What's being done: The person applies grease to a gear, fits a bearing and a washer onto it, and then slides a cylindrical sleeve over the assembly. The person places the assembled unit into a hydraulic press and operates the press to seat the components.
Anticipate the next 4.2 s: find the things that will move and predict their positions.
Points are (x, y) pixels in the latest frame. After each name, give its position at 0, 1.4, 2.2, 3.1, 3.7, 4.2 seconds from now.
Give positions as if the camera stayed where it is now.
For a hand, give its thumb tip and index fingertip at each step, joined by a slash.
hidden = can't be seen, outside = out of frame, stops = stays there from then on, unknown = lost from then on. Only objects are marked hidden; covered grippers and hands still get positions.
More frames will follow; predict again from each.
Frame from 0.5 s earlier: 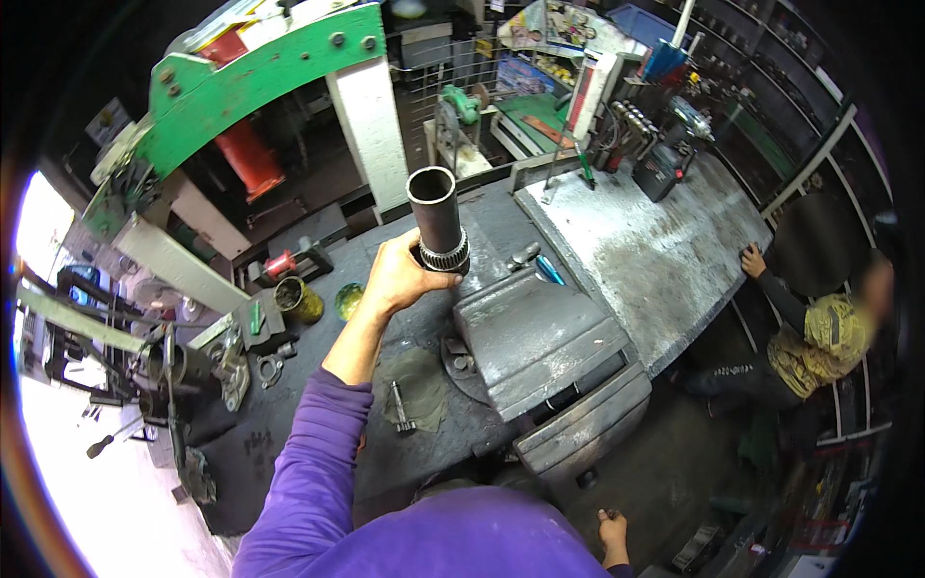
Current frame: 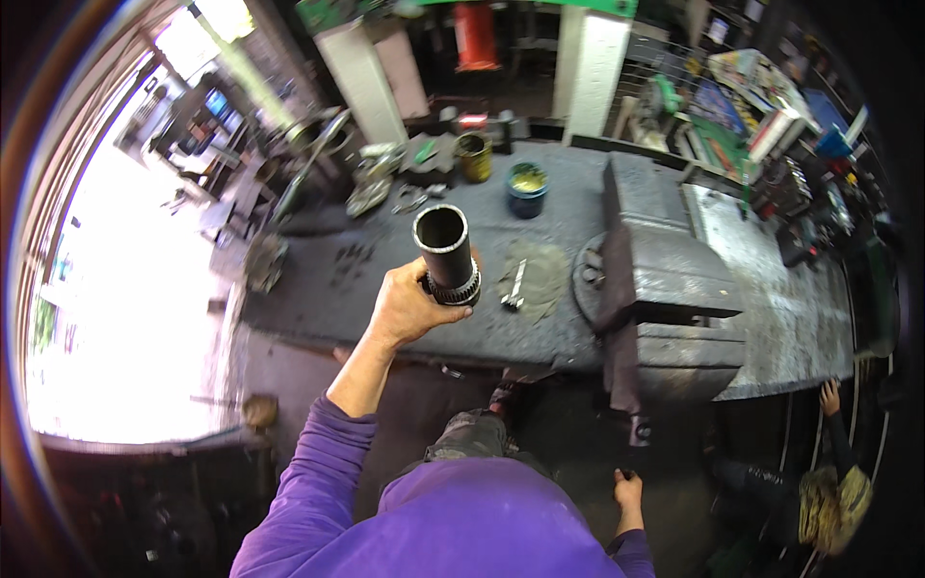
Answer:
splined gear assembly with cylindrical steel sleeve: (447, 260) (189, 381) (170, 268) (270, 118) (359, 60) (428, 47)
small dark metal bushing: (627, 474) hidden hidden (265, 118) (354, 61) hidden
left hand: (464, 311)/(452, 273) (199, 392)/(185, 379) (175, 283)/(170, 265) (269, 133)/(276, 117) (354, 70)/(366, 60) (422, 54)/(439, 49)
right hand: (616, 470)/(619, 471) (189, 392)/(180, 375) (165, 279)/(165, 260) (258, 119)/(270, 109) (351, 60)/(366, 53) (419, 40)/(432, 41)

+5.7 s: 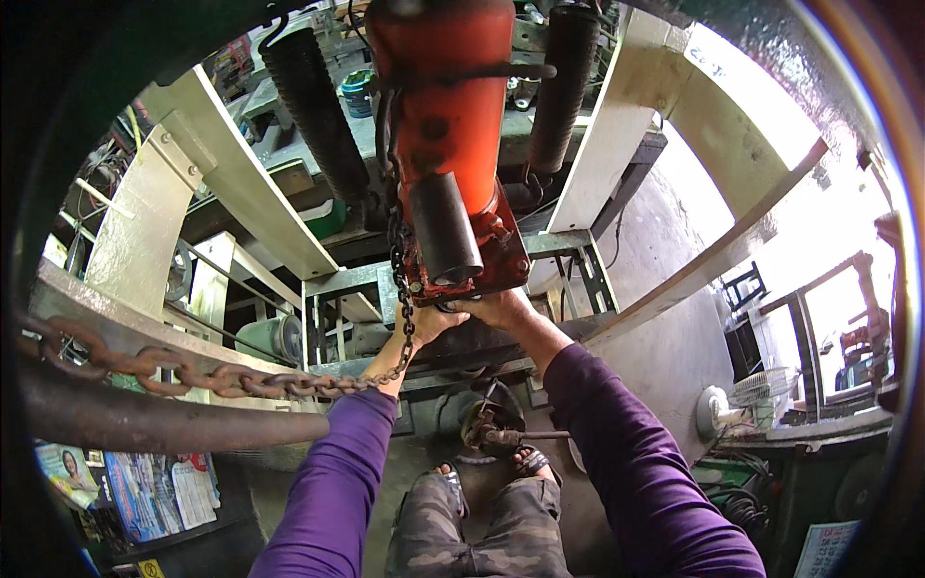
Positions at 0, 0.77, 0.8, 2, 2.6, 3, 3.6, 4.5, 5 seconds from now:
splined gear assembly with cylindrical steel sleeve: (451, 306) (460, 305) (460, 306) (459, 300) (459, 300) (459, 299) (460, 297) (453, 286) (460, 250)
small dark metal bushing: hidden hidden hidden (511, 497) (516, 496) (508, 493) (512, 495) (486, 355) hidden
left hand: (467, 314)/(461, 286) (460, 304)/(452, 285) (462, 304)/(453, 284) (456, 292)/(446, 268) (464, 291)/(454, 274) (461, 290)/(449, 271) (457, 286)/(450, 274) (416, 429)/(400, 410) (287, 380)/(239, 352)
right hand: (445, 305)/(450, 257) (490, 338)/(505, 305) (496, 349)/(510, 319) (496, 501)/(501, 480) (500, 499)/(504, 480) (496, 496)/(500, 478) (499, 499)/(504, 481) (474, 360)/(487, 329) (449, 300)/(474, 268)

